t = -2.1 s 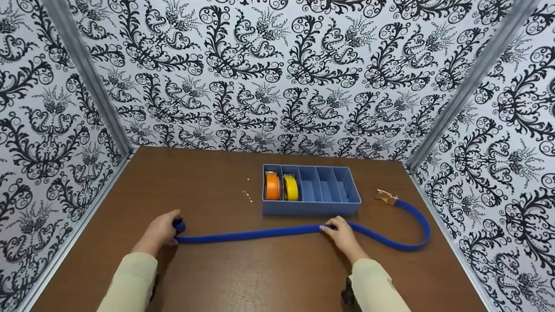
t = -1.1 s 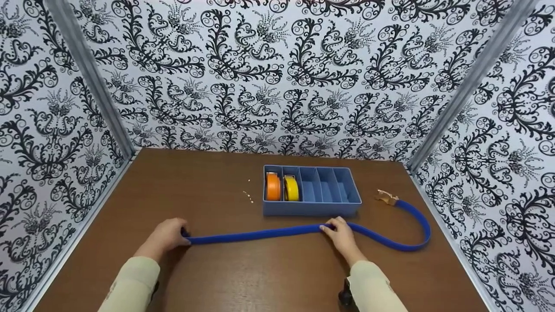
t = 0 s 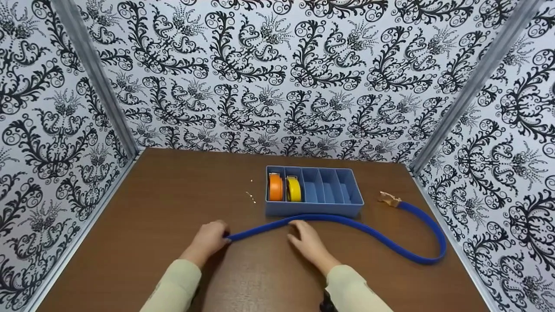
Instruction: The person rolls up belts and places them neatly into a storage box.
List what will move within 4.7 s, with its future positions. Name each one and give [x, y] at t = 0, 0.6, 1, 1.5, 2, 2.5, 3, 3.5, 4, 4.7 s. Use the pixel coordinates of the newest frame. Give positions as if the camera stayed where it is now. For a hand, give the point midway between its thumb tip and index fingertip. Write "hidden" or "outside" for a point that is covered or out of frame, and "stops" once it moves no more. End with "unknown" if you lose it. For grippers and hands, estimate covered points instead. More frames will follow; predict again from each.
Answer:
left hand: [230, 242] [243, 244] [254, 243] [258, 245] [262, 240] [263, 235] [263, 231] [259, 234] [264, 235] [266, 234]
right hand: [291, 231] [263, 238] [262, 236] [262, 235] [266, 238] [269, 243] [268, 245] [265, 245] stops

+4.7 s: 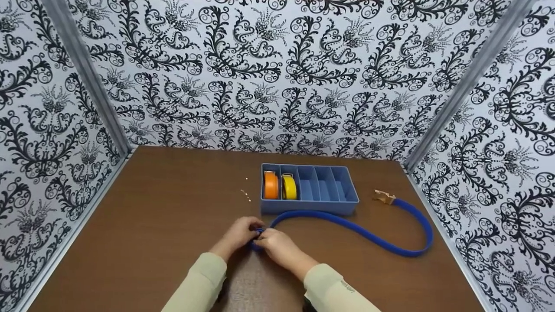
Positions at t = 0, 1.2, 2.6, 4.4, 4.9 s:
blue belt with gold buckle: [357, 229] [359, 236] [365, 251] [358, 244] [357, 258]
right hand: [258, 246] [266, 247] [266, 246] [271, 248] [269, 252]

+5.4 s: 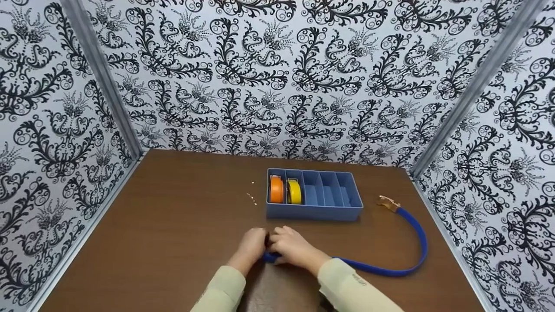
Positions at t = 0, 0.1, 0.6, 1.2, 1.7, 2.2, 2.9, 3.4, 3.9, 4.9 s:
blue belt with gold buckle: [364, 267] [363, 268] [347, 248] [344, 251] [341, 261] [354, 270] [333, 249] [330, 250] [330, 256] [324, 253]

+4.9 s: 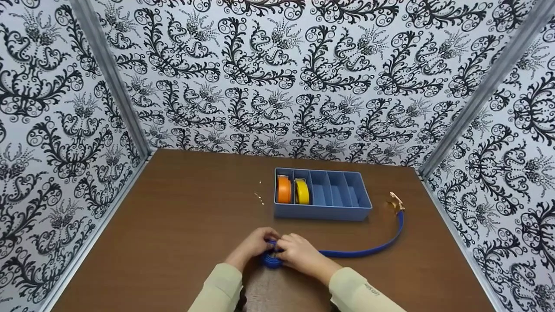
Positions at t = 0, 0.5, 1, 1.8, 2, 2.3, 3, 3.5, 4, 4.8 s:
blue belt with gold buckle: [333, 254] [331, 258] [330, 258] [281, 263] [280, 263] [279, 262] [276, 258] [277, 264] [276, 264] [275, 260]

